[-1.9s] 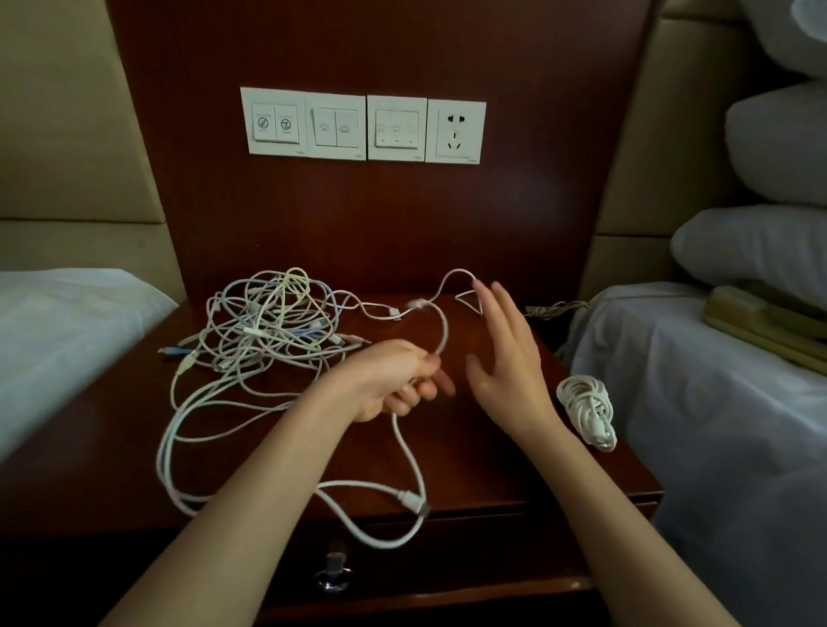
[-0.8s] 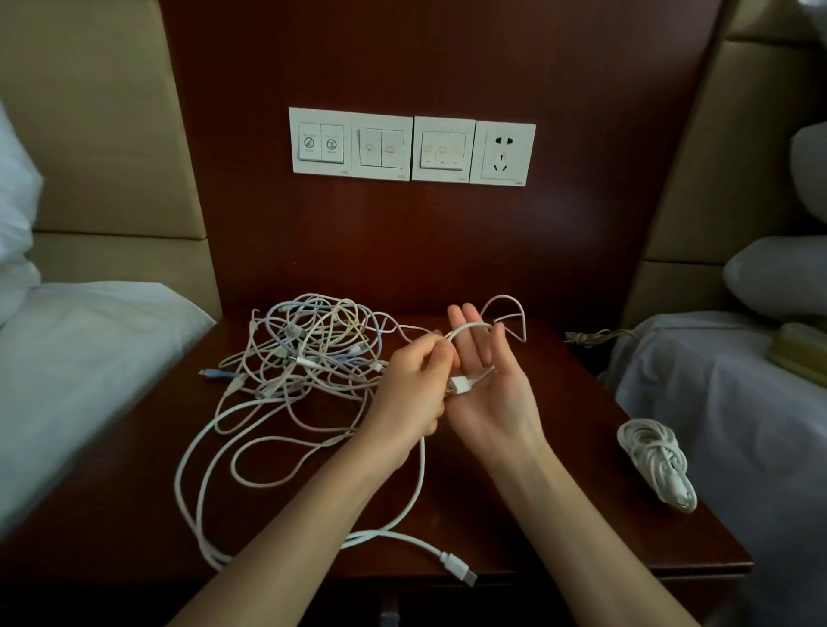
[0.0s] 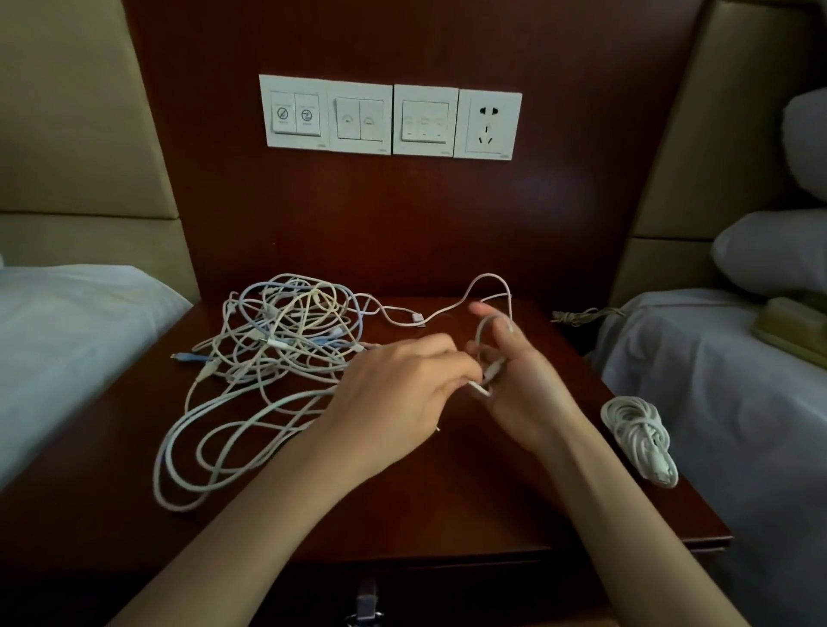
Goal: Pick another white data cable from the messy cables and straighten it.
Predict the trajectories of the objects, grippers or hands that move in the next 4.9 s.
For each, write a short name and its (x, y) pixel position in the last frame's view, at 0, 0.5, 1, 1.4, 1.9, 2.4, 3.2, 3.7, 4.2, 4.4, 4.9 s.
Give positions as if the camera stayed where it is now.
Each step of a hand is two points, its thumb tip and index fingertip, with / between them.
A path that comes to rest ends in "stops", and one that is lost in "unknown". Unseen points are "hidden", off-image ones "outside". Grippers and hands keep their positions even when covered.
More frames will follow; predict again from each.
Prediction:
white USB data cable: (481, 385) (423, 393) (426, 365) (438, 376) (509, 340) (530, 359) (444, 430) (458, 422) (491, 336) (493, 333) (465, 329)
left hand: (468, 372)/(477, 380) (440, 354)/(417, 363) (416, 350)/(406, 376) (425, 352)/(425, 374) (447, 386)/(486, 329) (456, 378)/(481, 375) (460, 384)/(413, 389) (442, 338)/(404, 377) (377, 305)/(364, 359) (369, 340)/(368, 333) (363, 323)/(361, 316)
right hand: (491, 316)/(463, 306) (405, 385)/(380, 388) (416, 375)/(389, 364) (447, 337)/(421, 388) (557, 312)/(505, 307) (540, 307)/(539, 307) (410, 412)/(402, 428) (441, 423)/(388, 409) (512, 307)/(459, 315) (519, 304)/(469, 308) (476, 296)/(431, 303)

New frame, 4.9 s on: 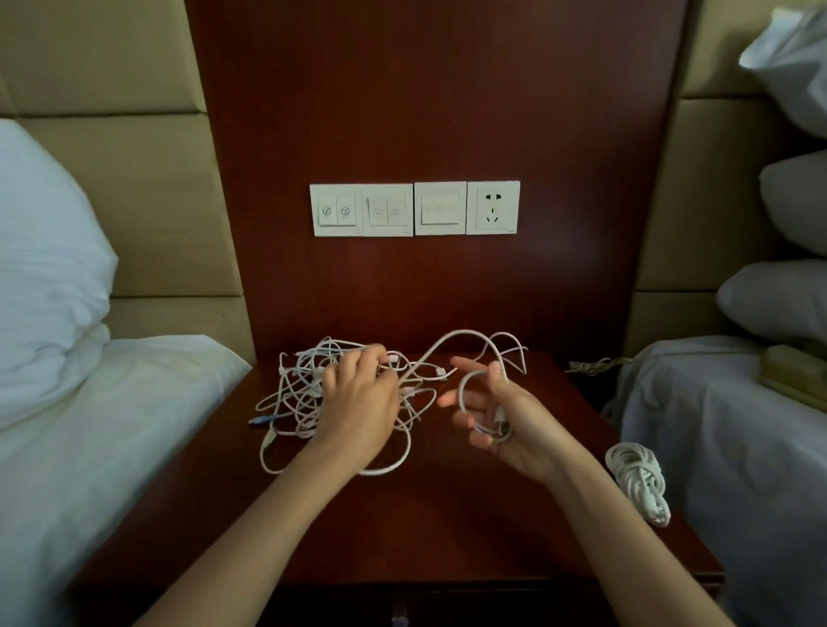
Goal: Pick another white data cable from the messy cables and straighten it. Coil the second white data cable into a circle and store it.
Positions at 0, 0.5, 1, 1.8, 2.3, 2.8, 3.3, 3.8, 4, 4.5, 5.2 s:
white USB data cable: (476, 385) (424, 280) (412, 301) (507, 211) (476, 190) (500, 333) (503, 400) (482, 436) (484, 413) (528, 387) (525, 383)
tangled pile of cables: (331, 385) (350, 364) (362, 371) (348, 381) stops
left hand: (392, 382)/(390, 376) (390, 250)/(393, 256) (387, 314)/(403, 348) (409, 397)/(411, 391) (420, 307)/(434, 319) (347, 321)/(335, 270) (459, 386)/(532, 315) (477, 400)/(465, 404) (463, 383)/(456, 394) (479, 387)/(483, 384) (475, 411)/(476, 422)
right hand: (482, 358)/(446, 364) (398, 278)/(387, 294) (393, 281)/(379, 303) (504, 196)/(475, 203) (479, 167)/(443, 177) (473, 350)/(462, 345) (463, 403)/(457, 401) (464, 424)/(437, 439) (480, 373)/(444, 409) (548, 363)/(511, 359) (542, 352)/(523, 355)

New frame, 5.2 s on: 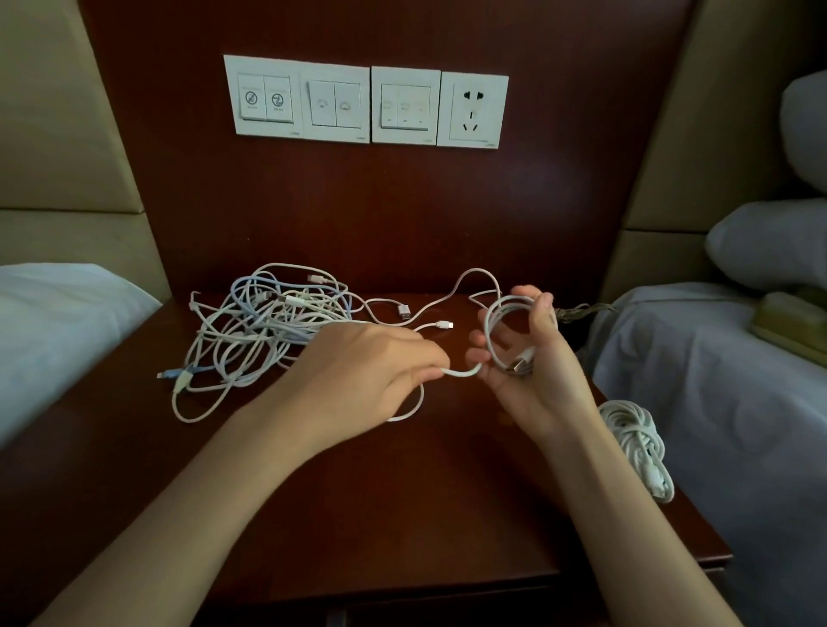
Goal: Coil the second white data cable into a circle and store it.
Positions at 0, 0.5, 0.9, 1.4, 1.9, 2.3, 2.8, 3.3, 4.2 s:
white USB data cable: (509, 331) (467, 369) (437, 396) (428, 406) (426, 413) (460, 358) (480, 335) (518, 337) (437, 404)
left hand: (444, 366)/(444, 380) (483, 389)/(433, 383) (453, 349)/(449, 359) (444, 360)/(440, 357) (451, 368)/(423, 374) (383, 318)/(392, 330) (389, 344)/(430, 296) (357, 353)/(418, 357) (440, 388)/(425, 369)
right hand: (531, 291)/(508, 294) (471, 302)/(431, 337) (419, 345)/(370, 383) (391, 392)/(351, 394) (384, 403)/(365, 424) (468, 297)/(398, 330) (519, 303)/(461, 286) (554, 306)/(506, 295) (415, 334)/(387, 375)

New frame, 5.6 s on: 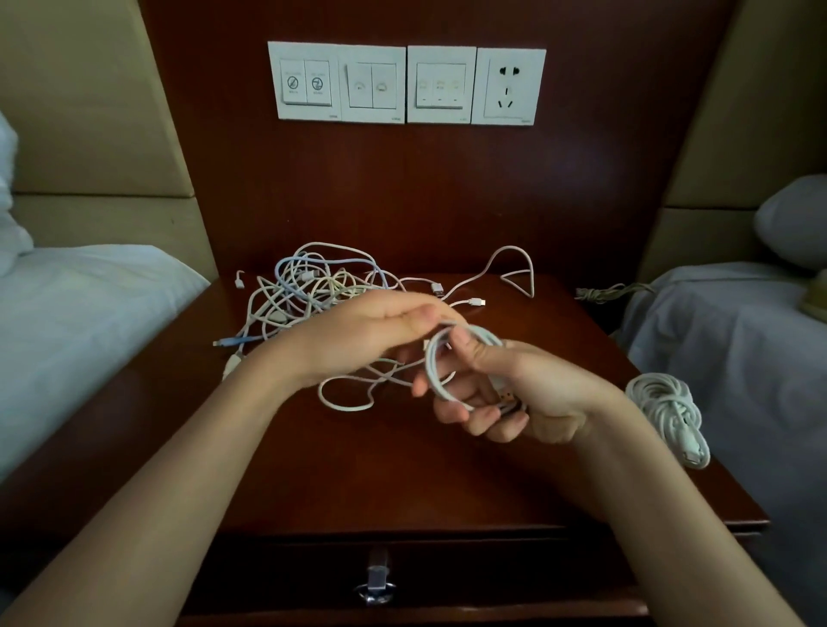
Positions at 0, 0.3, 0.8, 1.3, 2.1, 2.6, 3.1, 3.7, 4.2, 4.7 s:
white USB data cable: (465, 365) (487, 330) (527, 301) (511, 314) (478, 353) (461, 345) (449, 336) (470, 335) (465, 334) (484, 308)
left hand: (449, 314)/(472, 333) (435, 280)/(459, 286) (444, 300)/(451, 317) (435, 316)/(459, 319) (467, 297)/(453, 340) (456, 285)/(441, 327) (441, 294)/(441, 333) (462, 288)/(459, 326) (459, 291)/(429, 342) (447, 309)/(452, 340)
right hand: (442, 326)/(415, 392) (482, 279)/(417, 333) (556, 251)/(493, 251) (524, 276)/(460, 302) (441, 358)/(419, 359) (429, 355)/(449, 383) (414, 369)/(449, 336) (450, 365)/(461, 385) (433, 345)/(454, 376) (477, 300)/(470, 341)

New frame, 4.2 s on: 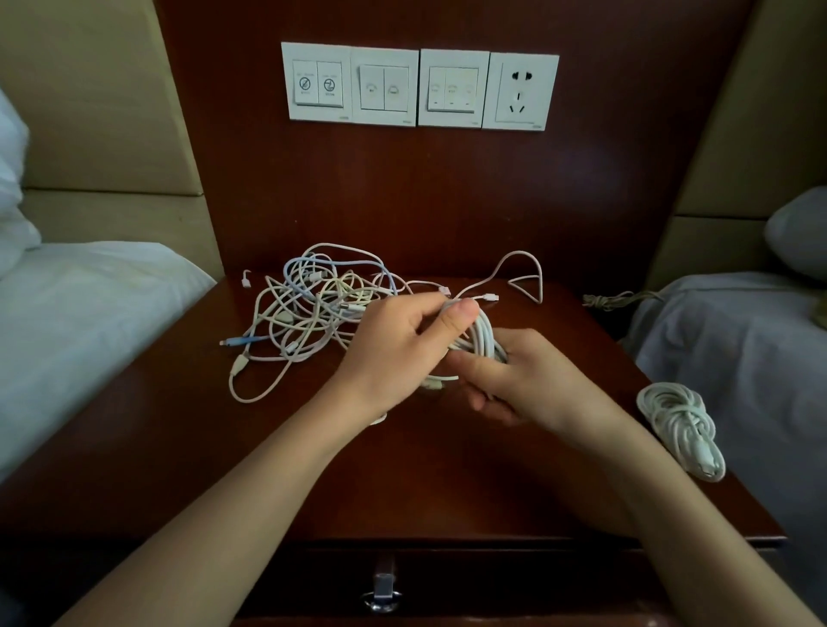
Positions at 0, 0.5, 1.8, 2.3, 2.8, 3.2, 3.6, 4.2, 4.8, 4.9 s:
white USB data cable: (478, 339) (497, 313) (481, 386) (443, 357) (483, 311) (488, 320) (534, 357) (511, 323) (513, 310) (515, 309)
left hand: (473, 295)/(441, 346) (459, 314)/(463, 345) (501, 323)/(474, 357) (463, 326)/(449, 344) (466, 331)/(474, 336) (462, 344)/(477, 349) (493, 348)/(522, 362) (453, 345)/(472, 330) (475, 356)/(478, 354) (478, 362)/(478, 362)
right hand: (445, 350)/(466, 382) (490, 305)/(483, 346) (491, 365)/(439, 409) (422, 393)/(436, 349) (464, 321)/(470, 299) (481, 319)/(470, 310) (499, 338)/(490, 329) (511, 309)/(491, 312) (515, 313)/(513, 321) (517, 315)/(516, 324)

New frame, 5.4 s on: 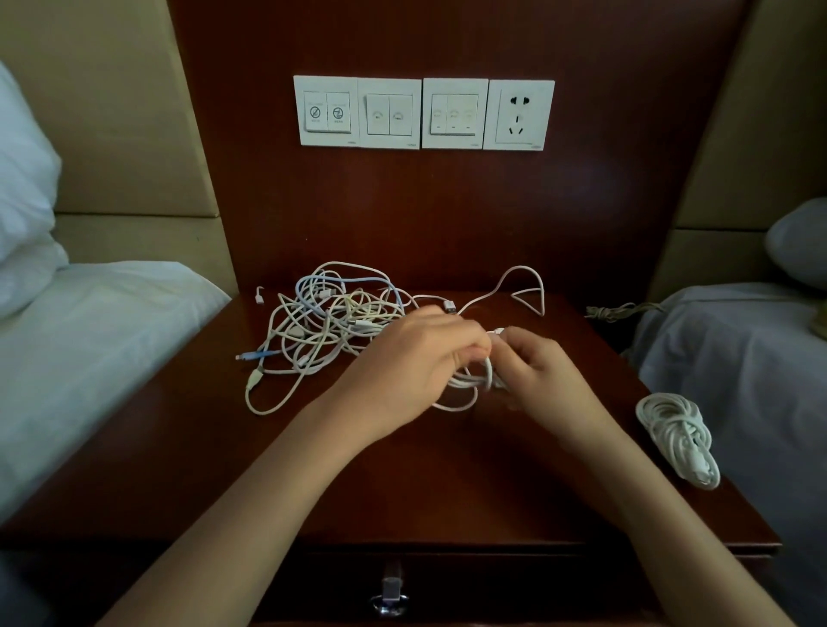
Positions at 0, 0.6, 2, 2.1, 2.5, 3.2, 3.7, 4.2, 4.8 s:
white USB data cable: (476, 375) (439, 355) (474, 349) (479, 341) (493, 353) (483, 357) (471, 352) (487, 366) (489, 360)
left hand: (478, 345)/(476, 359) (451, 330)/(458, 340) (473, 310)/(485, 338) (472, 307)/(491, 334) (485, 330)/(487, 334) (475, 335)/(485, 333) (449, 327)/(448, 277) (464, 344)/(478, 312) (469, 327)/(473, 312)
right hand: (479, 335)/(483, 367) (432, 355)/(449, 333) (467, 324)/(445, 322) (465, 323)/(445, 320) (488, 315)/(456, 341) (473, 329)/(442, 341) (456, 330)/(428, 335) (467, 340)/(448, 359) (463, 360)/(466, 311)

